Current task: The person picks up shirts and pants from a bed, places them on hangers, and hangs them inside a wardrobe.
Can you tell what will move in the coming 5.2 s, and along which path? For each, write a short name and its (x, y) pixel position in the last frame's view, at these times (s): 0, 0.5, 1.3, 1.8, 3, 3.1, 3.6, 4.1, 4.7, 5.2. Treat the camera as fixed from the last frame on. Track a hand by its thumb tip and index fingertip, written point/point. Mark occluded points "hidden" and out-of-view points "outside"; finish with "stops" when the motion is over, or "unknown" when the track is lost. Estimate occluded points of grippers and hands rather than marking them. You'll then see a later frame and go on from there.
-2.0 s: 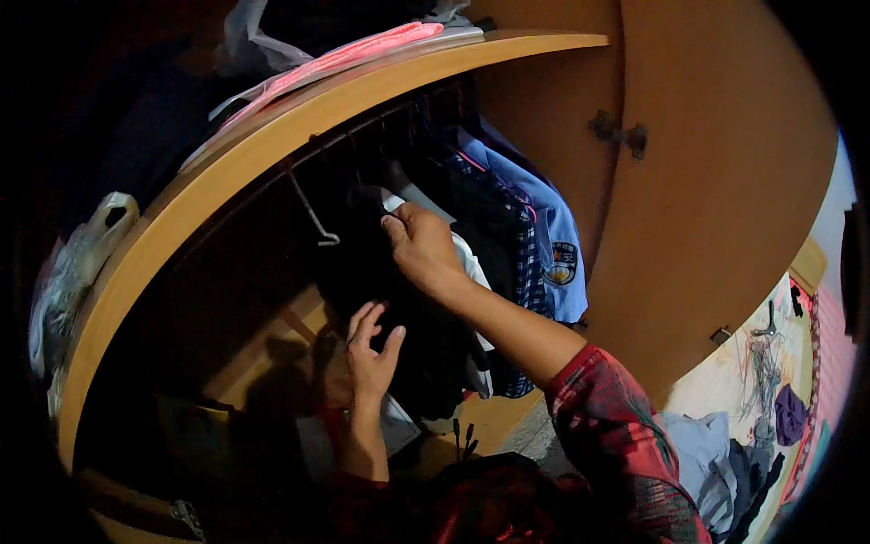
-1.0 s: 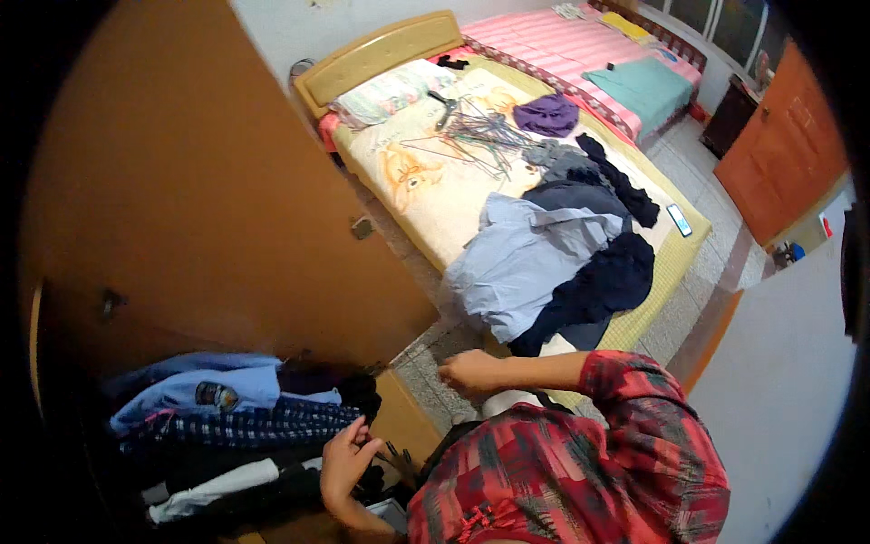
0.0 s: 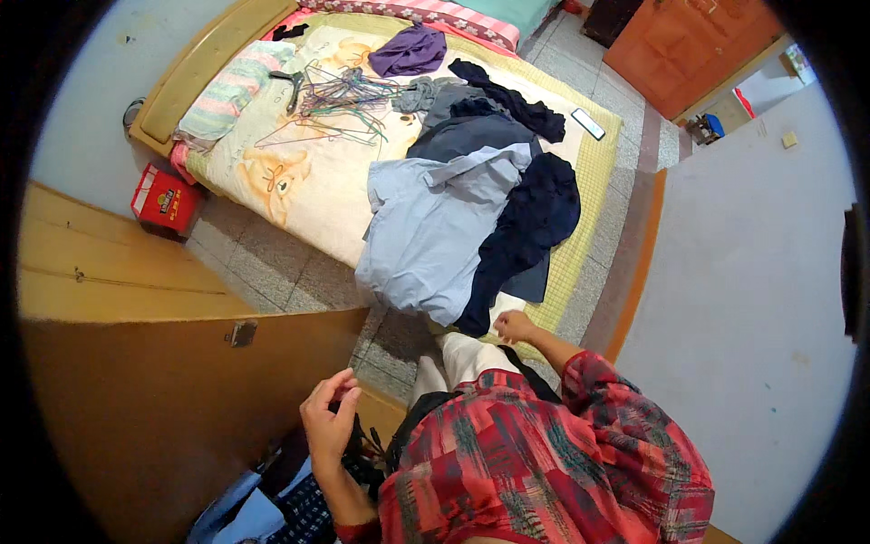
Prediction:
light blue collared shirt: (435, 231) (435, 231) (436, 209) (443, 224) (320, 406) (296, 394) (365, 385) (310, 387) (357, 347) (366, 310)
left hand: (355, 392)/(349, 374) (362, 362)/(354, 346) (397, 326)/(390, 311) (434, 314)/(416, 276) (256, 456)/(240, 431) (235, 454)/(216, 431) (301, 423)/(298, 398) (216, 492)/(216, 459) (304, 436)/(312, 427) (325, 365)/(329, 358)
right hand: (494, 325)/(497, 331) (494, 201)/(495, 204) (498, 170)/(494, 170) (449, 238)/(437, 224) (328, 227)/(273, 238) (285, 186)/(223, 211) (407, 248)/(389, 250) (263, 296)/(271, 286) (356, 273)/(331, 273) (381, 168)/(382, 175)

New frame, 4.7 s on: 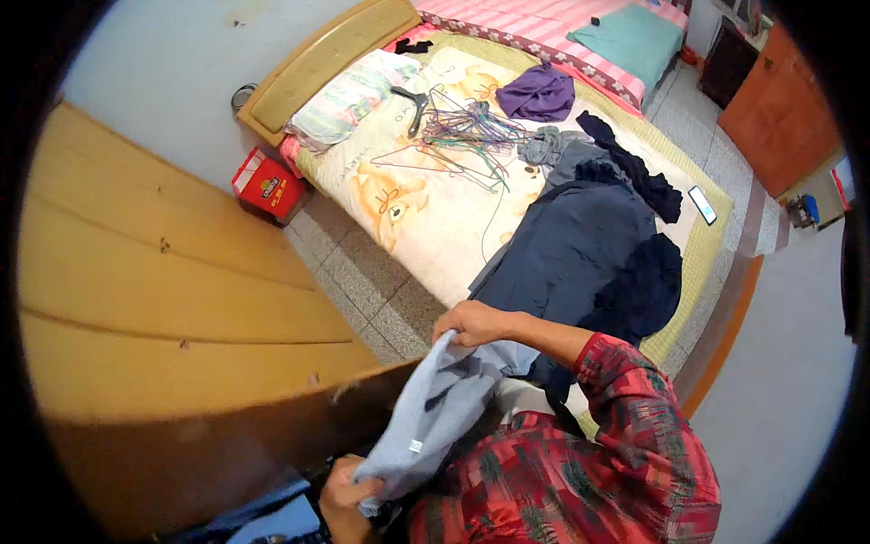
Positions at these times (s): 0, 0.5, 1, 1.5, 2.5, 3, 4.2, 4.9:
light blue collared shirt: (442, 408) (455, 347) (456, 345) (457, 339) (460, 345) (458, 340) (465, 356) (417, 480)
light purple hanger: hidden hidden hidden hidden (490, 189) (490, 174) (562, 225) (516, 381)
green hanger: (469, 163) (469, 163) (471, 168) (465, 189) (467, 225) stops
tangled bunch of hangers: (469, 129) (469, 129) (469, 129) (469, 129) (476, 156) stops
left hand: (378, 489)/(386, 480) (409, 421)/(412, 409) (409, 405)/(409, 399) (410, 389)/(411, 385) (418, 396)/(417, 391) (420, 394)/(420, 391) (426, 426)/(428, 417) (348, 523)/(346, 506)
right hand: (459, 340)/(434, 334) (496, 218)/(496, 224) (503, 196)/(510, 193) (501, 223)/(500, 220) (513, 198)/(517, 197) (512, 197)/(516, 197) (580, 266)/(574, 271) (605, 403)/(598, 408)

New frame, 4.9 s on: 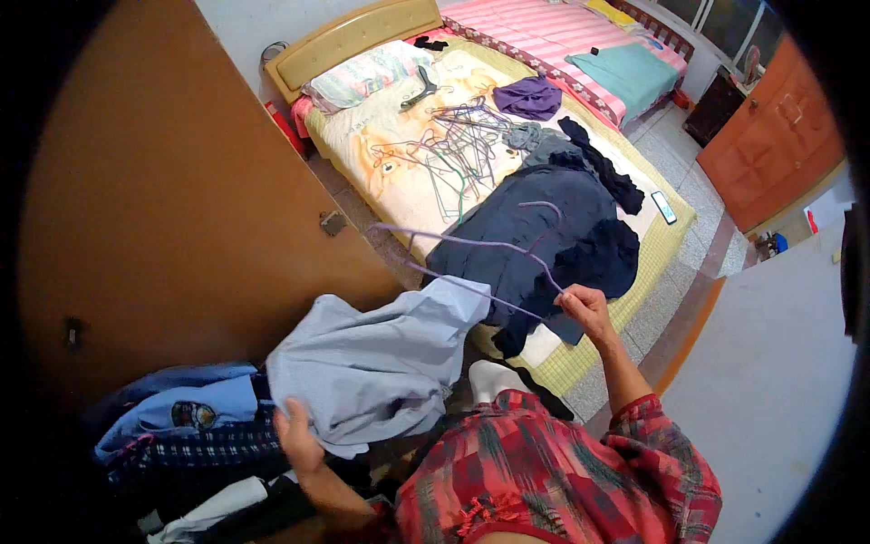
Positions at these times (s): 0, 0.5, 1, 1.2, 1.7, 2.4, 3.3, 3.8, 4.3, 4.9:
light blue collared shirt: (374, 364) (317, 369) (305, 372) (347, 362) (370, 376) (312, 422) (333, 371) (368, 348) (373, 406) (264, 484)
light purple hanger: (483, 265) (462, 244) (444, 332) (427, 348) (430, 370) (419, 426) (326, 368) (315, 419) (280, 542) hidden
left hand: (292, 401)/(293, 389) (230, 414)/(241, 390) (216, 429)/(227, 397) (302, 406)/(301, 375) (355, 419)/(349, 403) (327, 448)/(318, 430) (299, 384)/(289, 375) (296, 436)/(285, 430) outside outside
right hand: (564, 294)/(558, 304) (590, 245)/(582, 249) (546, 280)/(549, 276) (517, 309)/(521, 301) (495, 351)/(493, 344) (442, 403)/(418, 374) (446, 368)/(444, 339) (436, 348)/(404, 314) (387, 478)/(382, 467) outside

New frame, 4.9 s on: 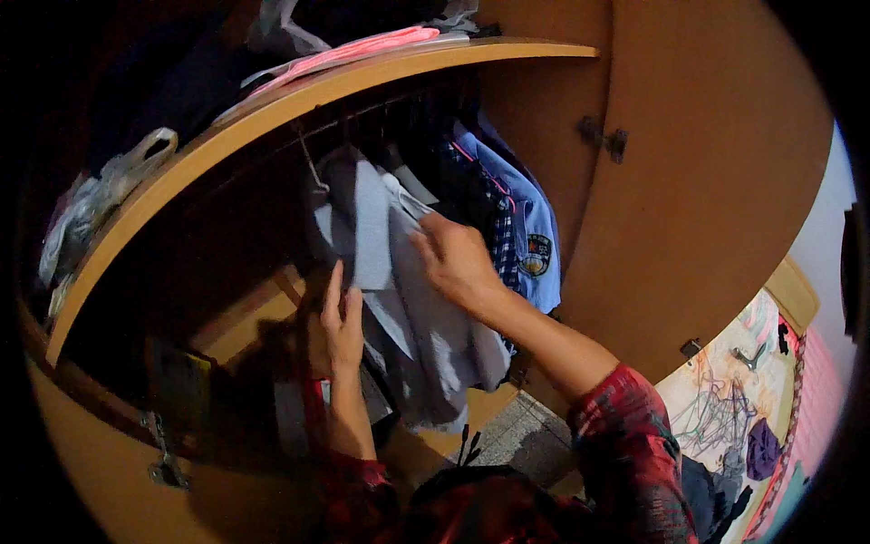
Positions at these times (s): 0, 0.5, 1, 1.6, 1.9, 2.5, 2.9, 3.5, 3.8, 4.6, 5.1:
light blue collared shirt: (408, 299) (393, 291) (376, 297) stops
dark navy garment: outside outside outside outside outside outside outside outside (688, 539) (707, 457) (700, 438)
left hand: (353, 291)/(341, 266) (362, 326)/(348, 302) (474, 385)/(473, 381) (557, 420)/(566, 413) (551, 421)/(560, 416) (618, 415)/(619, 406) (658, 431)/(663, 426) (676, 474)/(680, 472) (676, 485)/(671, 479) (696, 438)/(696, 435) (659, 457)/(681, 445)
right hand: (415, 238)/(424, 237) (390, 219)/(391, 210) (498, 387)/(499, 366) (546, 526)/(543, 530) (572, 523)/(570, 523) outside outside outside outside (670, 528)/(688, 514) (665, 450)/(680, 433)

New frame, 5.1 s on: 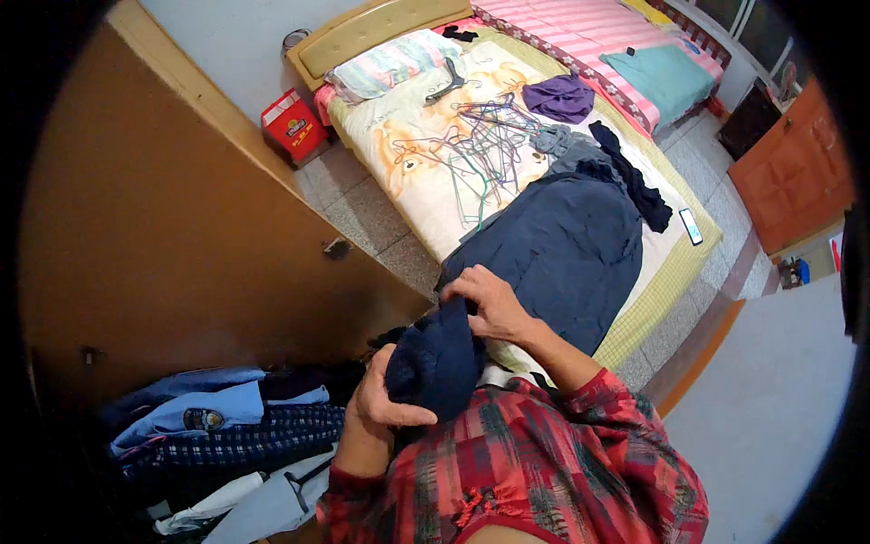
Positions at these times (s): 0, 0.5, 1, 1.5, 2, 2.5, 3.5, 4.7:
dark navy garment: (435, 360) (408, 354) (411, 359) (396, 356) (344, 313) (440, 326) (470, 233) (472, 185)
left hand: (432, 419)/(442, 359) (355, 336)/(330, 315) (379, 368)/(372, 353) (291, 363)/(285, 347) (219, 374)/(206, 358) (302, 328)/(307, 299) (385, 323)/(380, 302) (420, 263)/(430, 270)
right hand: (463, 314)/(450, 288) (446, 357)/(442, 332) (411, 350)/(403, 318) (447, 288)/(444, 277) (424, 289)/(405, 277) (489, 263)/(477, 246) (546, 216)/(535, 192) (486, 214)/(488, 220)

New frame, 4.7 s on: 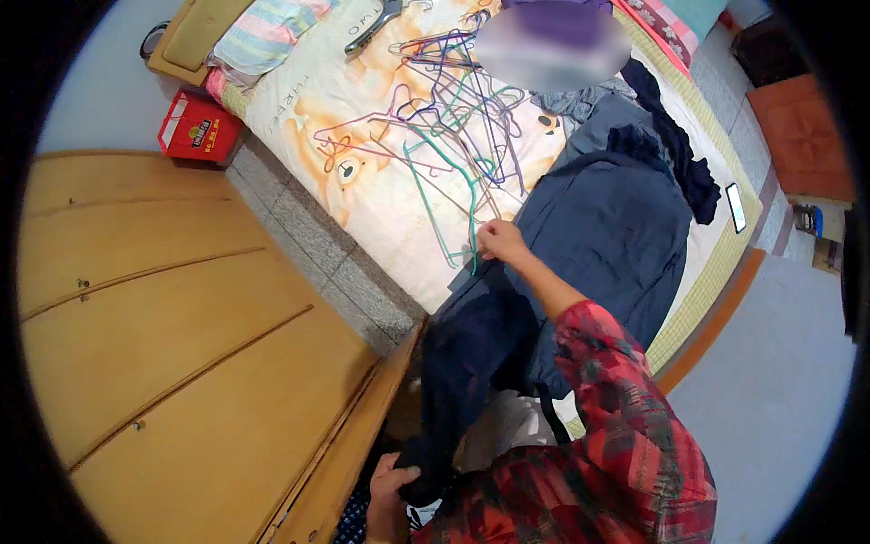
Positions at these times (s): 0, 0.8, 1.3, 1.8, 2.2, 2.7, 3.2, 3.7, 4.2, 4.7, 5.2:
green hanger: (446, 197) (457, 212) (478, 180) (539, 167) (530, 164) stops
dark navy garment: (462, 374) (454, 370) (453, 365) (461, 361) (448, 365) (449, 386) (440, 513) outside outside outside outside
pink hanger: (381, 140) (381, 140) (381, 140) (381, 140) (378, 139) (390, 201) (453, 355) outside outside outside outside
tangled bunch of hangers: (465, 98) (463, 112) (477, 103) (507, 95) (494, 90) stops
left hand: (410, 471)/(424, 454) (432, 481)/(438, 471) (431, 473)/(438, 465) (440, 467)/(449, 456) (428, 474)/(415, 479) (432, 497)/(429, 483) outside/(414, 540) outside outside outside outside
right hand: (475, 238)/(479, 242) (487, 237)/(479, 236) (506, 217)/(493, 215) (561, 193)/(562, 190) (440, 163)/(441, 155) (474, 226)/(475, 231) (543, 366)/(533, 353) outside outside outside outside

